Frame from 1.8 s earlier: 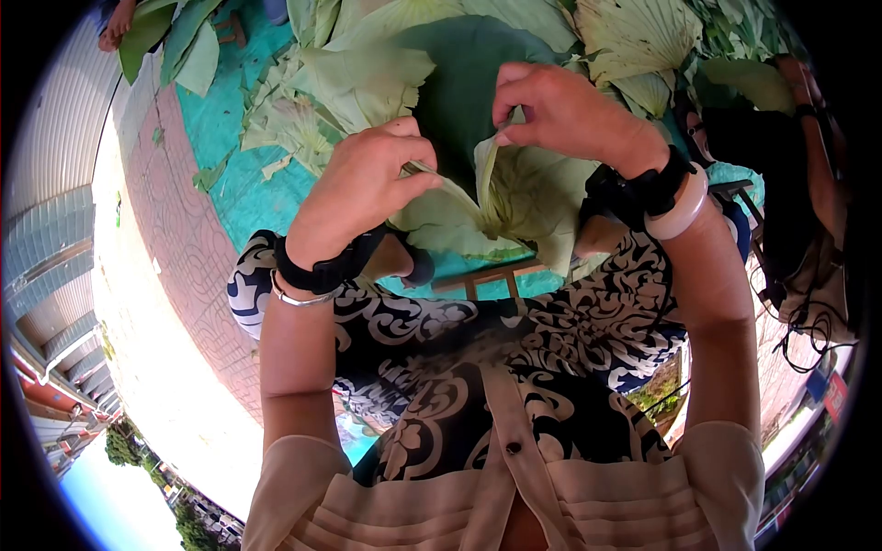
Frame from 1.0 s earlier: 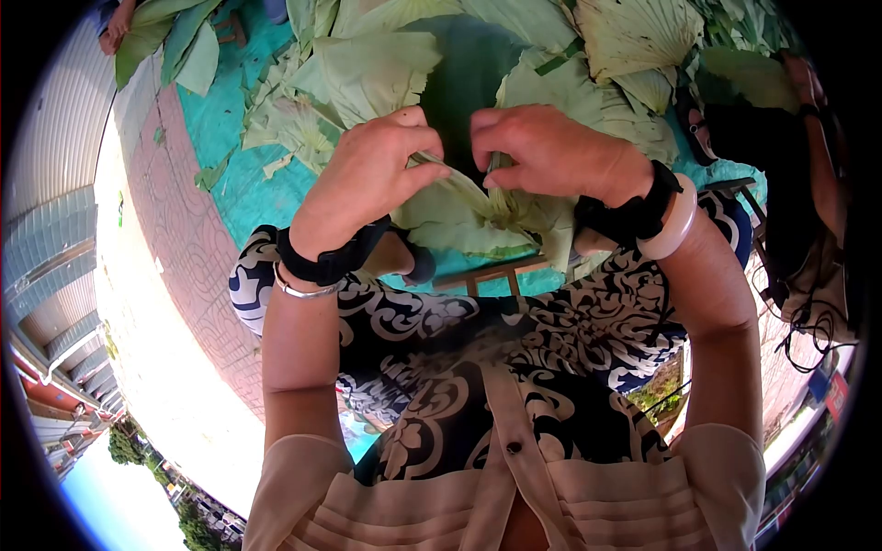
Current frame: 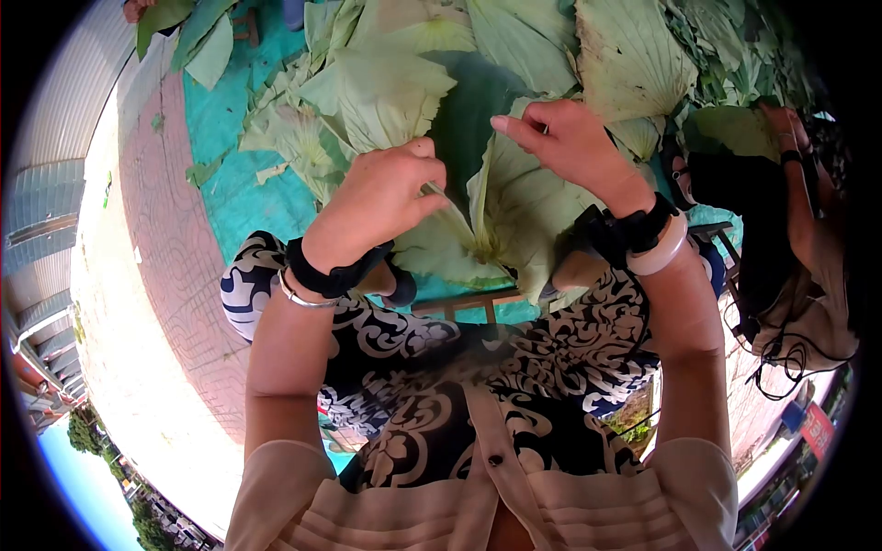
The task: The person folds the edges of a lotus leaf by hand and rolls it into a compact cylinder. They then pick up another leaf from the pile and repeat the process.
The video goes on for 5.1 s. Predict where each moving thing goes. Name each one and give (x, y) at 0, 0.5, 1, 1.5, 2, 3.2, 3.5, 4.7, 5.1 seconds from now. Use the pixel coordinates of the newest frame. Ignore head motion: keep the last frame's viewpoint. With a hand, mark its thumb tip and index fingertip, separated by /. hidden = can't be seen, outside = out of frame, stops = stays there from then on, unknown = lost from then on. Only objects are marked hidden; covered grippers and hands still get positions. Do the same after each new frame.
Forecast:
large green lotus leaf: (471, 158) (478, 179) (475, 189) (452, 204) (471, 184) (480, 210) (473, 222) (460, 196) (505, 138)
left hand: (441, 203)/(433, 187) (471, 179)/(459, 168) (458, 145)/(452, 146) (484, 145)/(454, 176) (482, 129)/(469, 156) (447, 154)/(448, 146) (442, 187)/(442, 186) (382, 164)/(368, 158) outside
right hand: (504, 126)/(535, 140) (487, 158)/(503, 162) (472, 162)/(481, 161) (469, 192)/(465, 184) (471, 229)/(480, 226) (469, 157)/(465, 168) (491, 160)/(489, 165) (519, 155)/(521, 159) (548, 110)/(549, 84)

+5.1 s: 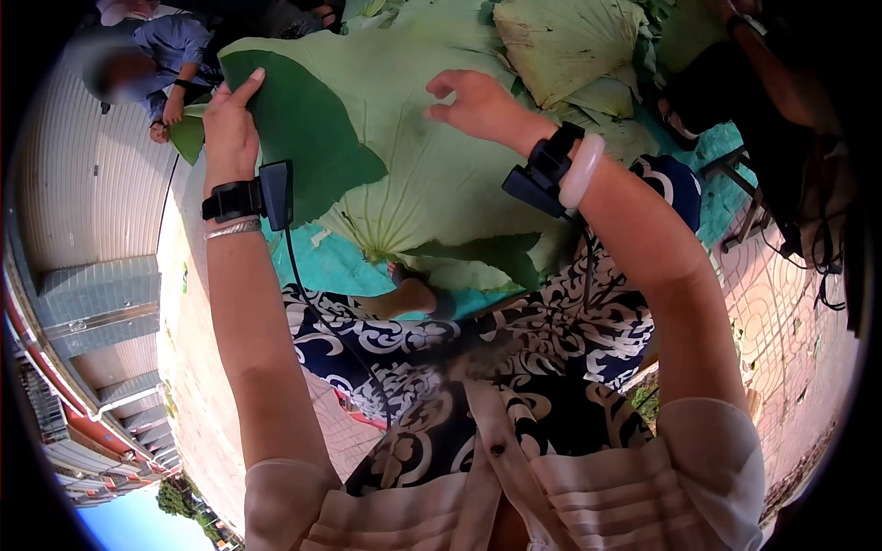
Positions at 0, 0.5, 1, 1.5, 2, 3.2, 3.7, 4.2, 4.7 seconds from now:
large green lotus leaf: (393, 145) (364, 56) (451, 58) (463, 126) (444, 128) (462, 107) (460, 103) (458, 105) (449, 111)
left hand: (256, 73)/(253, 64) outside outside (356, 63)/(372, 45) (409, 154)/(402, 143) (394, 124)/(388, 132) (371, 100)/(353, 91) (341, 115)/(340, 114) (288, 99)/(290, 104)
right hand: (430, 111)/(432, 91) (453, 75)/(457, 60) (415, 148)/(430, 132) (417, 56)/(420, 72) (426, 41)/(422, 59) (432, 170)/(449, 153) (442, 167)/(451, 158) (446, 166)/(453, 159) (448, 176)/(455, 166)

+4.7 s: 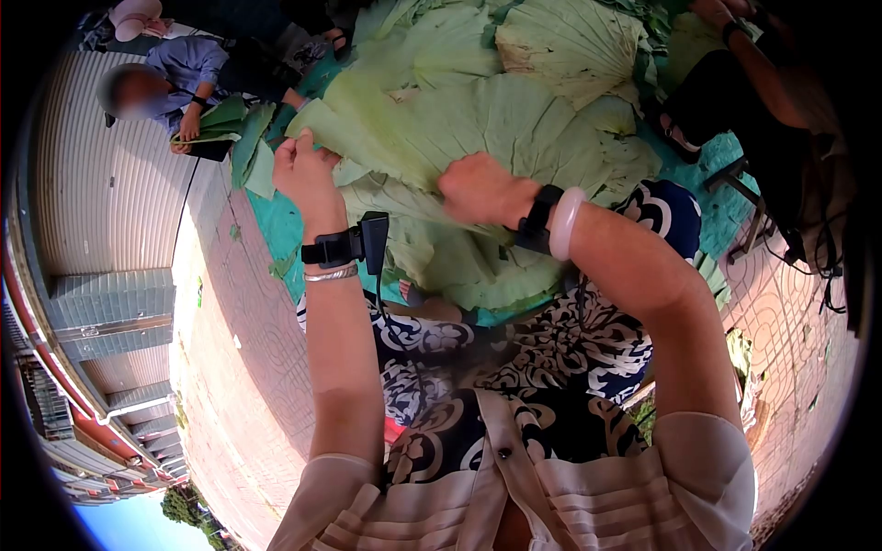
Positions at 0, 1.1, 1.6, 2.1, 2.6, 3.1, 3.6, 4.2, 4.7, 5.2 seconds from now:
large green lotus leaf: (455, 142) (464, 147) (467, 148) (467, 152) (463, 152) (442, 167) (424, 172) (426, 189) (447, 196) (471, 194)
left hand: (303, 130)/(306, 134) (421, 187)/(426, 197) (415, 180)/(423, 191) (384, 146)/(391, 160) (404, 179)/(407, 183) (426, 193)/(432, 198) (285, 211)/(295, 212) (270, 321)/(259, 314) (434, 153)/(433, 118) (465, 118)/(455, 113)
right hand: (455, 202)/(462, 193) (450, 202)/(453, 192) (446, 200)/(452, 192) (450, 209)/(454, 199) (445, 207)/(447, 196) (433, 143)/(439, 156) (441, 118)/(454, 126) (428, 118)/(471, 124) (436, 142)/(448, 148) (474, 107)/(477, 114)

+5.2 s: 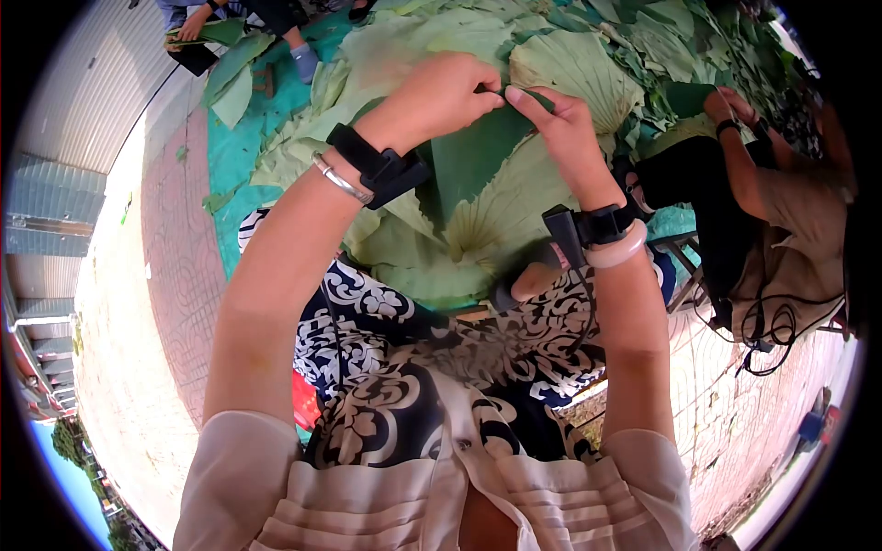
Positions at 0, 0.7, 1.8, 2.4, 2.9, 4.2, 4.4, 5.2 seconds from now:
left hand: (496, 101)/(485, 95) (504, 106)/(492, 101) (485, 110)/(482, 98) (485, 116)/(483, 103) (476, 113)/(472, 102) (467, 131)/(467, 123) (464, 130)/(463, 119) (465, 123)/(465, 113)
right hand: (511, 94)/(505, 103) (527, 100)/(514, 106) (507, 107)/(499, 111) (503, 107)/(502, 121) (488, 118)/(493, 128) (479, 138)/(485, 146) (474, 140)/(483, 149) (472, 144)/(476, 147)

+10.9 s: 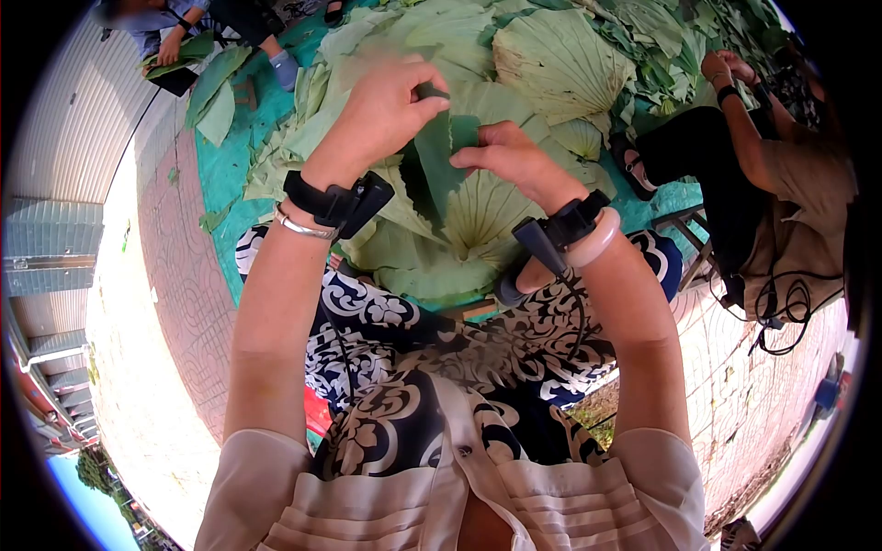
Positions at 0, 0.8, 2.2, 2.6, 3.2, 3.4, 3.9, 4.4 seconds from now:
large green lotus leaf: (446, 174) (444, 172) (438, 167) (439, 167) (435, 166) (434, 167) (436, 165) (435, 159)
left hand: (442, 104)/(434, 95) (439, 98)/(431, 89) (432, 91)/(422, 81) unknown
right hand: (454, 161)/(454, 159) (456, 152)/(458, 156) (450, 166)/(455, 166) (454, 162)/(459, 166) (451, 164)/(455, 168) (447, 170)/(451, 173) (450, 174)/(454, 178) (470, 154)/(479, 163)

